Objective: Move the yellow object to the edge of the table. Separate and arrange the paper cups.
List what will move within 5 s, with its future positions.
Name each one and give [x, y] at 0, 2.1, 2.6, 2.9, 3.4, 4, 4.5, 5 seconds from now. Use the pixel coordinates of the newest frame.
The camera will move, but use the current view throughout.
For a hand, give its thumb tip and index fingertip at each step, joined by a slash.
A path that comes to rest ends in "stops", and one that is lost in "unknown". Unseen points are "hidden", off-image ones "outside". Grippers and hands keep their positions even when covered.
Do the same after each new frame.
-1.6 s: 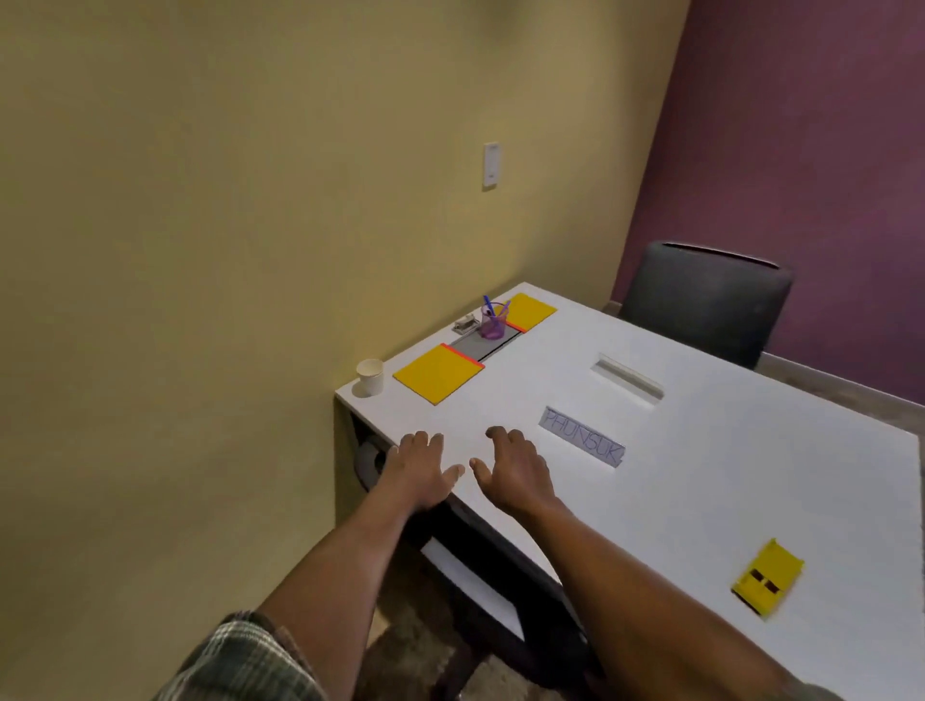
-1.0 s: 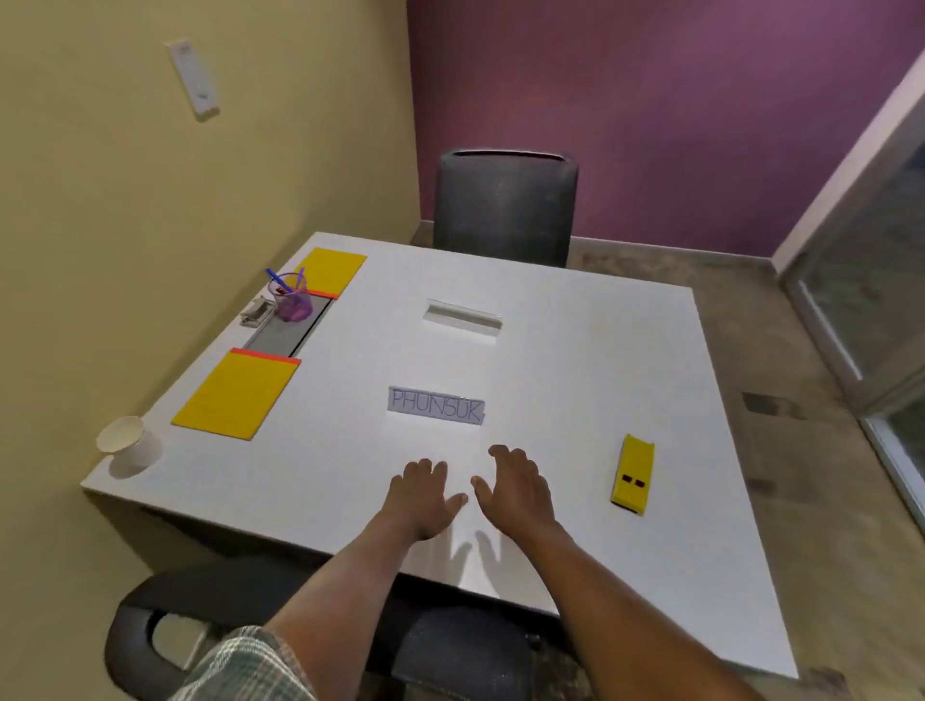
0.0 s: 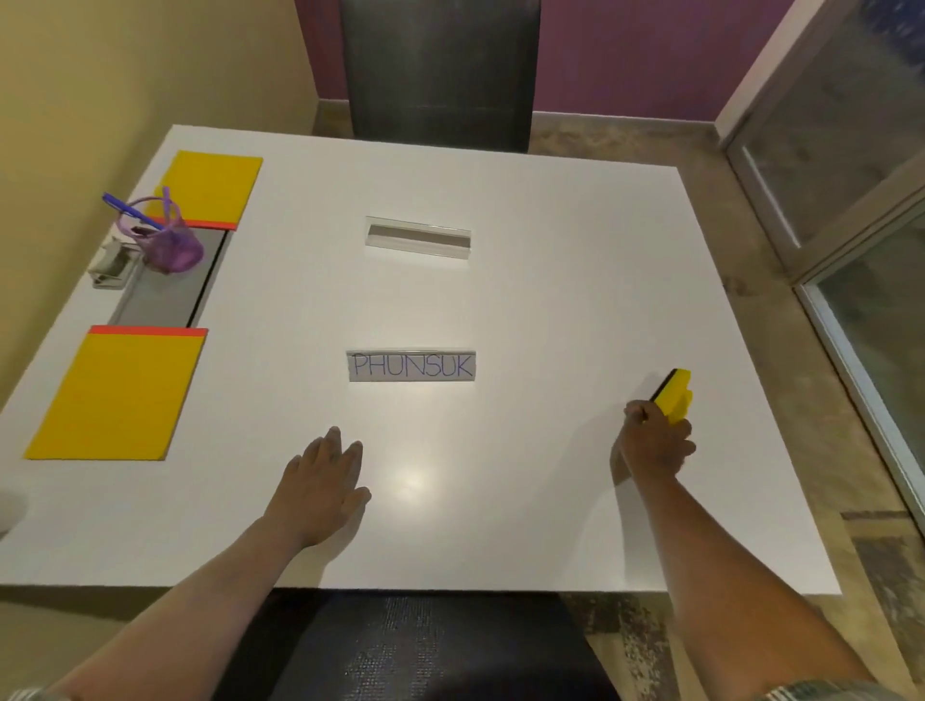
yellow whiteboard eraser: [671, 397] [172, 296] stops
white paper cup: outside outside outside [81, 470] [275, 453] [622, 548] [862, 559] [788, 456]
white paper cup: outside outside outside [67, 464] [289, 446] [688, 569] [883, 551] [795, 441]
left hand: [362, 488]/[349, 454] [253, 487]/[260, 444] unknown
right hand: [636, 415]/[626, 412] outside/[1, 375] outside [77, 449]/[80, 443] [334, 438]/[333, 436] [742, 580]/[737, 570] [906, 544]/[900, 544] [810, 426]/[818, 430]

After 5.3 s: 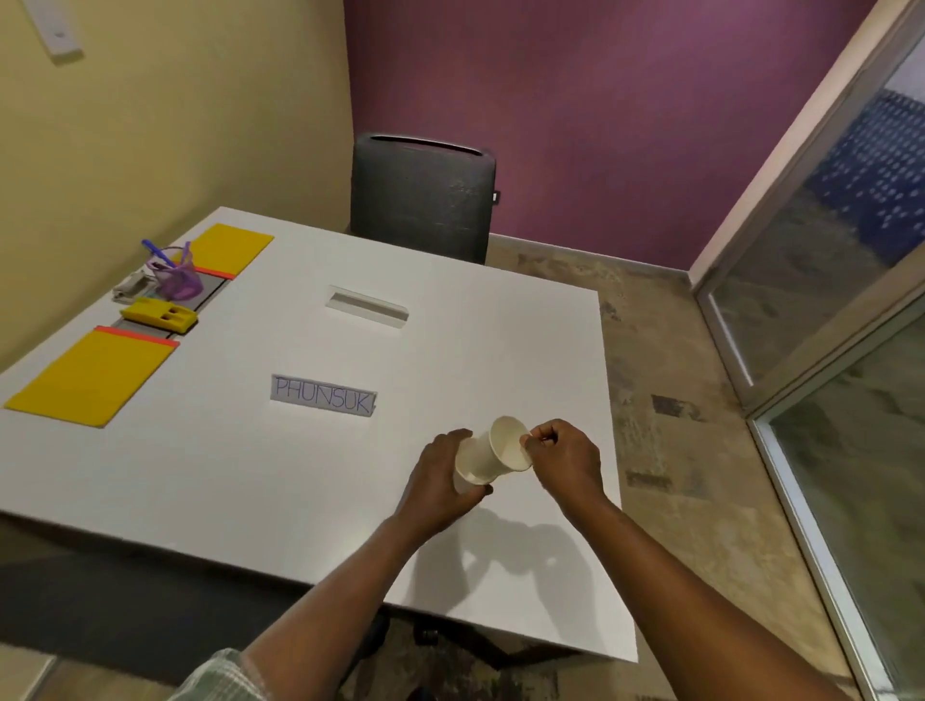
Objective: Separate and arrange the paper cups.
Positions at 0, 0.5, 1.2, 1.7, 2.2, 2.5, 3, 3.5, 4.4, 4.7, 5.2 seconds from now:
white paper cup: [471, 468] [426, 490] stops
white paper cup: [499, 448] [516, 458] [645, 486] [786, 503] [782, 402] [748, 337] [695, 262] [659, 220] [535, 180] [501, 172] [439, 197]
left hand: [490, 490]/[470, 436] [440, 512]/[418, 467] [657, 526]/[623, 466] [785, 532]/[747, 485] [785, 432]/[749, 393] [751, 357]/[721, 329] [664, 301]/[639, 290] [616, 304]/[590, 302] [535, 280]/[508, 266] [525, 278]/[499, 269] [498, 281]/[460, 279]
right hand: [530, 437]/[531, 439] [545, 448]/[547, 452] [659, 470]/[663, 478] [801, 490]/[789, 502] [788, 404]/[776, 408] [757, 335]/[746, 339] [700, 263]/[691, 268] [656, 218]/[651, 224] [525, 178]/[524, 183] [489, 169]/[491, 172] [433, 193]/[433, 198]

